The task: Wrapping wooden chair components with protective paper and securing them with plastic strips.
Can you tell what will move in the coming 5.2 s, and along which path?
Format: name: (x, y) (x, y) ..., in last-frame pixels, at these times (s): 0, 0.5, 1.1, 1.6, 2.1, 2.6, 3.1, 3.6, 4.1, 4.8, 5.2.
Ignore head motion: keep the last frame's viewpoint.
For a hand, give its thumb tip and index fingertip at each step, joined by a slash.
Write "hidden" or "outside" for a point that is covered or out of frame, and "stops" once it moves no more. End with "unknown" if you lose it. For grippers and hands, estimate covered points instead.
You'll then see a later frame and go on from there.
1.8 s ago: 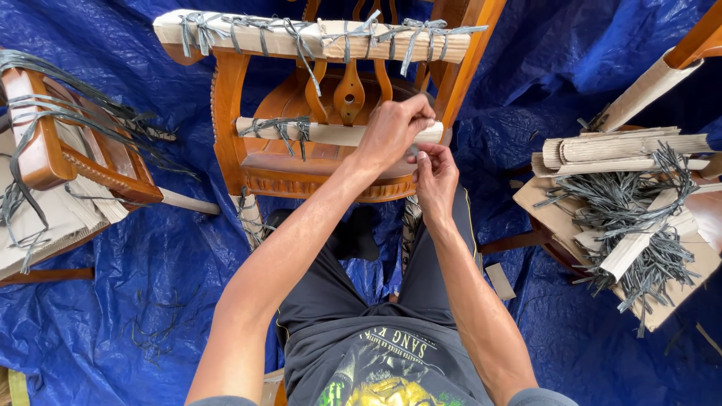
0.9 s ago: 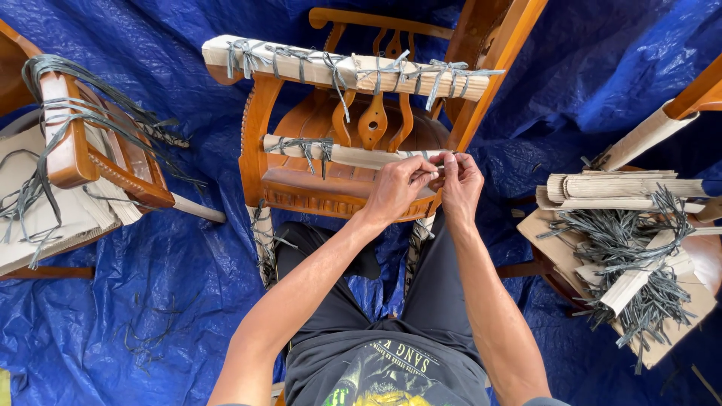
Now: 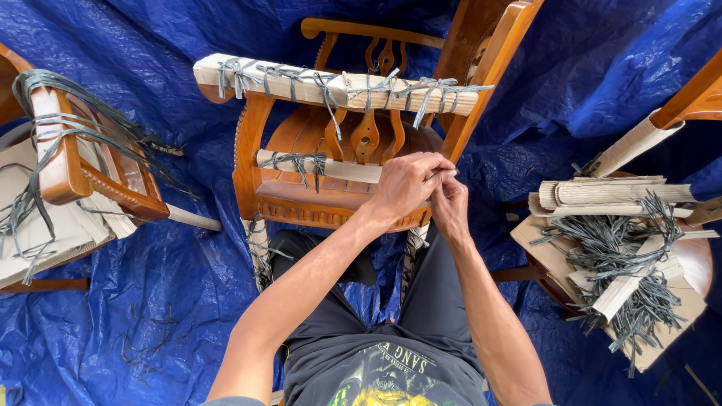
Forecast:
grey plastic tying strip: (438, 176) (440, 162) (442, 184) (437, 179) (439, 172) (417, 170) (411, 173) (412, 180) stops
left hand: (449, 172)/(447, 166) (428, 159)/(436, 150) (432, 159)/(429, 158) (432, 152)/(435, 138) (431, 152)/(434, 122) (421, 179)/(412, 156) (419, 200)/(402, 184) (414, 204)/(411, 219) (410, 210)/(412, 222) (417, 215)/(422, 226) (417, 209)/(416, 220)
right hand: (432, 175)/(424, 184) (430, 173)/(425, 181) (430, 174)/(438, 173) (430, 178)/(436, 179) (439, 176)/(440, 171) (430, 159)/(436, 159) (429, 156)/(433, 157) (424, 157)/(429, 158) (426, 166)/(431, 160) (419, 191)/(419, 181) (422, 186)/(422, 180)

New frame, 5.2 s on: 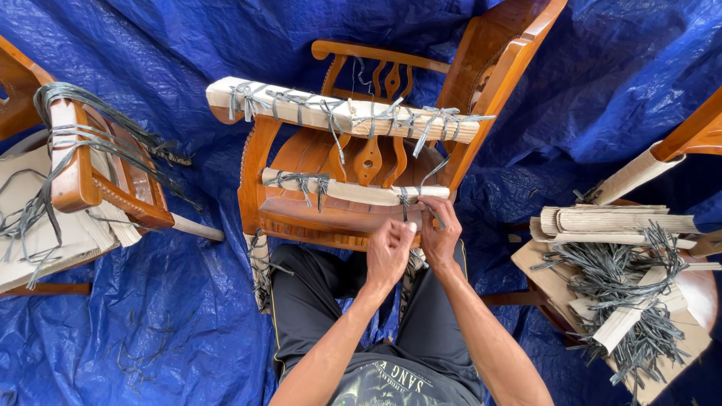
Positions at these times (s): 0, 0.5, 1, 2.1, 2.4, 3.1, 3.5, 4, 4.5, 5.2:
grey plastic tying strip: (415, 196) (443, 206) (439, 198) (438, 196) (438, 200) (437, 189) (434, 190) (428, 191) (416, 196) (415, 194)
left hand: (416, 227)/(415, 238) (420, 196)/(421, 181) (422, 196)/(429, 177) (419, 197)/(424, 188) (413, 197)/(418, 189) (415, 195)/(418, 189) (419, 193)/(418, 190) (408, 197)/(414, 192) (405, 192)/(404, 181) (439, 373)/(435, 362)
right hand: (422, 204)/(422, 198) (428, 201)/(428, 198) (429, 202)/(429, 195) (428, 201)/(432, 189) (427, 197)/(430, 196) (424, 197)/(422, 197) (423, 196)/(422, 199) (420, 197)/(418, 198) (419, 201)/(422, 208) (387, 261)/(385, 268)

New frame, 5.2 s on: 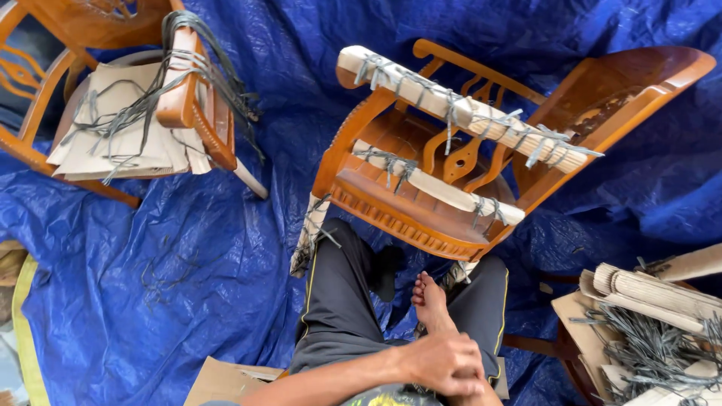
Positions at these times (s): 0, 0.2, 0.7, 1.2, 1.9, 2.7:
left hand: (476, 385)/(473, 374) (475, 403)/(464, 385) outside/(450, 394) (512, 345)/(504, 336) (527, 224)/(521, 213) (544, 235)/(537, 223)
right hand: (426, 272)/(422, 278) (423, 272)/(421, 277) (426, 282)/(423, 287) (565, 205)/(557, 213) (564, 141)/(557, 146) (541, 140)/(536, 145)

